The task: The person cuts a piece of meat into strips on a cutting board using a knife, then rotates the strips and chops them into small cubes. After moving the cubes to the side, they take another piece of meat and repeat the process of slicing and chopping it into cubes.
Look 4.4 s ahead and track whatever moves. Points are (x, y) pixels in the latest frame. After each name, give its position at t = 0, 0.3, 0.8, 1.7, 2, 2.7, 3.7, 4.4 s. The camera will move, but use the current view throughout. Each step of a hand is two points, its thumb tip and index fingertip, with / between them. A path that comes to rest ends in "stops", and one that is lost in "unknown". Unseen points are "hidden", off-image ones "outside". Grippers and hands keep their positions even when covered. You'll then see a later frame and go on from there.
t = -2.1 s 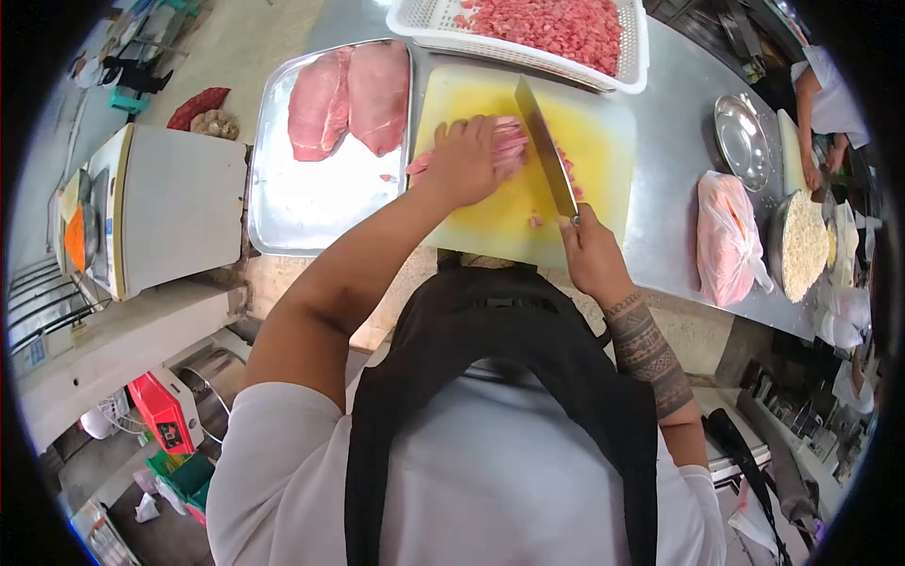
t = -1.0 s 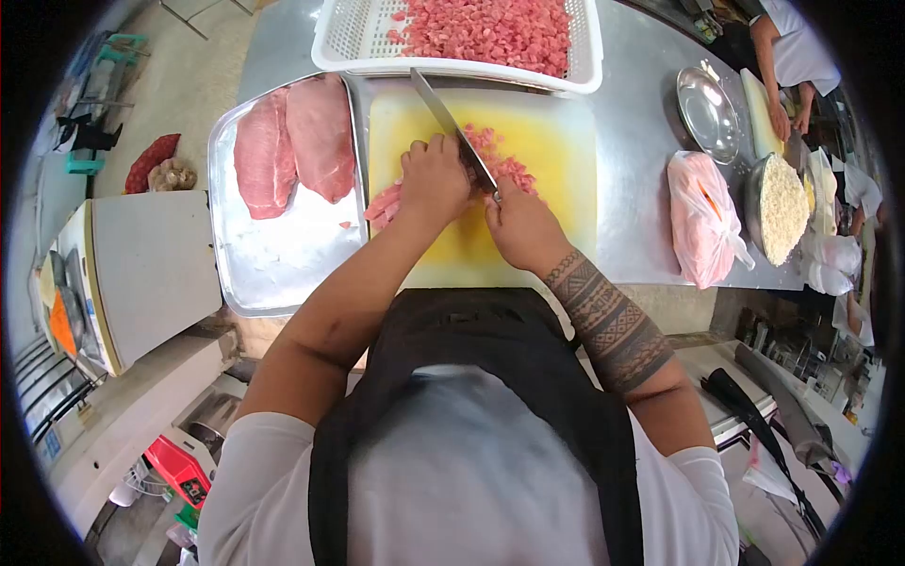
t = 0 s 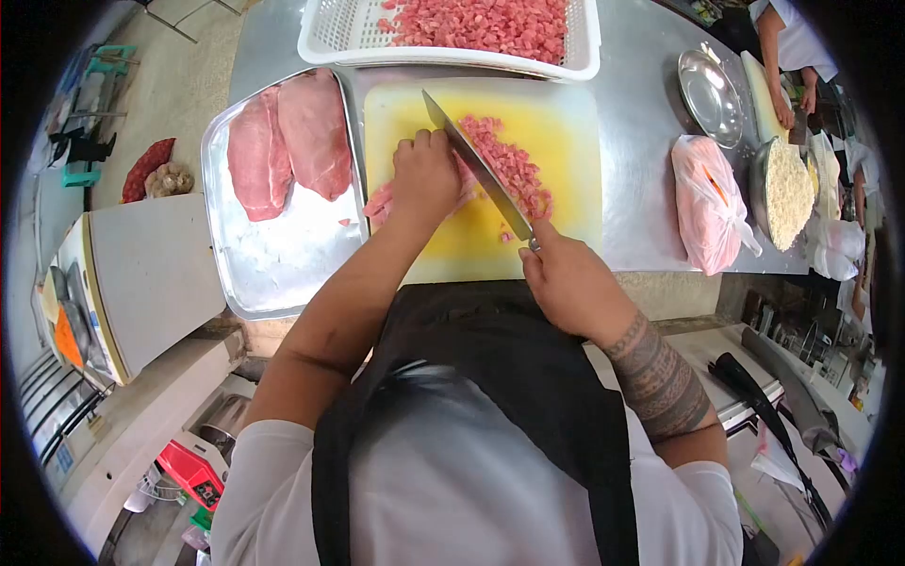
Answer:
steel cleaver knife: (479, 167) (452, 128) (463, 160) (464, 157) (455, 167) (431, 141) (455, 190) (480, 174)
left hand: (450, 157)/(443, 146) (445, 151)/(440, 143) (449, 166)/(436, 148) (428, 168)/(428, 154) (430, 170)/(429, 152) (427, 168)/(422, 154) (429, 177)/(421, 161) (451, 215)/(421, 155)
right hand: (521, 242)/(533, 234) (495, 201)/(505, 186) (503, 243)/(514, 231) (505, 236)/(515, 224) (495, 252)/(509, 240) (472, 215)/(482, 202) (501, 277)/(512, 264) (515, 252)/(530, 246)

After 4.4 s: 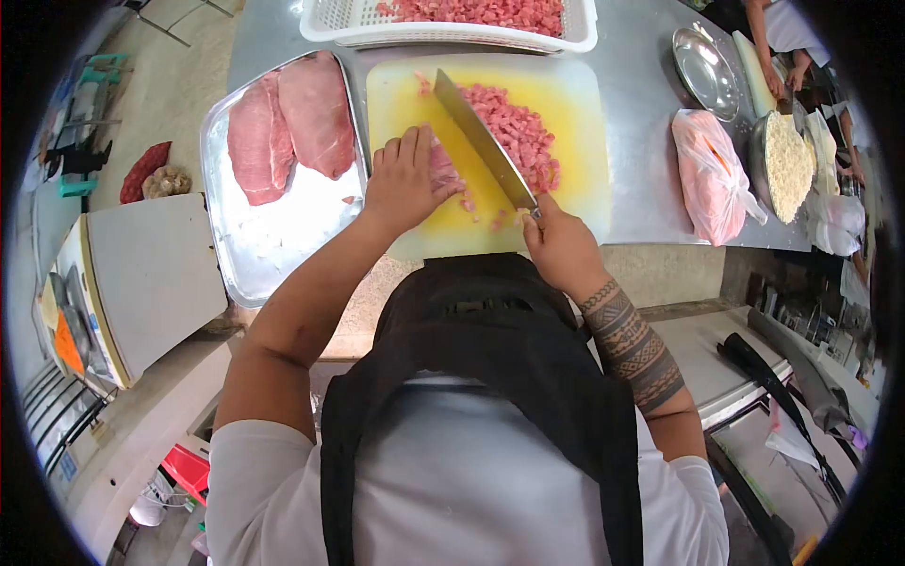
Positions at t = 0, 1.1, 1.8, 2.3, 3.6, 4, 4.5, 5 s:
steel cleaver knife: (486, 143) (467, 107) (472, 109) (460, 108) (468, 139) (439, 113) (431, 116) (435, 128)
bunch of raw meat strips: (430, 173) (464, 150) (461, 151) (456, 156) (450, 161) (447, 165) (441, 167) (441, 170)
left hand: (458, 187)/(426, 126) (459, 133)/(453, 120) (466, 139)/(456, 122) (459, 140)/(449, 126) (443, 155)/(441, 139) (445, 155)/(442, 138) (442, 159)/(436, 140) (439, 160)/(434, 142)
right hand: (525, 219)/(540, 213) (511, 179)/(521, 173) (515, 177)/(523, 167) (500, 177)/(510, 170) (519, 221)/(528, 205) (484, 178)/(494, 165) (476, 186)/(487, 174) (476, 200)/(490, 189)

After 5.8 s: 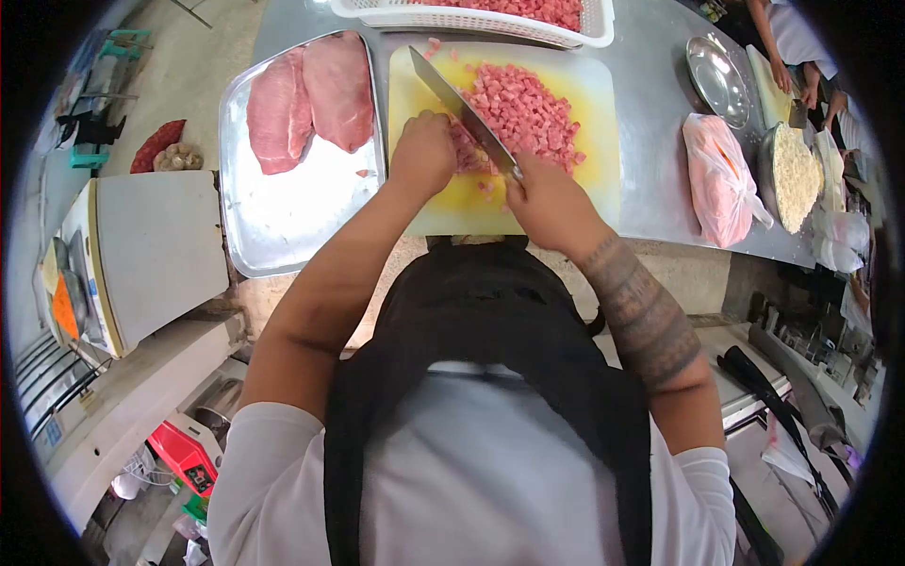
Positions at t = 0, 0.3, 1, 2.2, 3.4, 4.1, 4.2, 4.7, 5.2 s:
steel cleaver knife: (465, 113) (442, 100) (441, 97) (449, 141) (422, 98) (464, 96) (459, 116) (559, 213) (559, 119)
bunch of raw meat strips: (460, 149) (454, 151) (452, 153) (443, 159) (432, 155) hidden hidden hidden hidden
pile of diced raw meat: (526, 116) (526, 116) (526, 116) (526, 116) (526, 116) (526, 116) (526, 116) (526, 116) (512, 138)
left hand: (447, 139)/(445, 130) (452, 147)/(448, 130) (455, 148)/(446, 131) (440, 158)/(438, 141) (430, 156)/(432, 150) (460, 192)/(496, 157) (484, 191)/(528, 163) (469, 132)/(475, 82) (521, 118)/(527, 75)
right hand: (509, 181)/(520, 168) (484, 172)/(494, 163) (482, 161)/(494, 154) (490, 218)/(506, 213) (447, 168)/(463, 166) (516, 197)/(532, 192) (523, 202)/(535, 197) (602, 314)/(614, 280) (558, 197)/(575, 182)

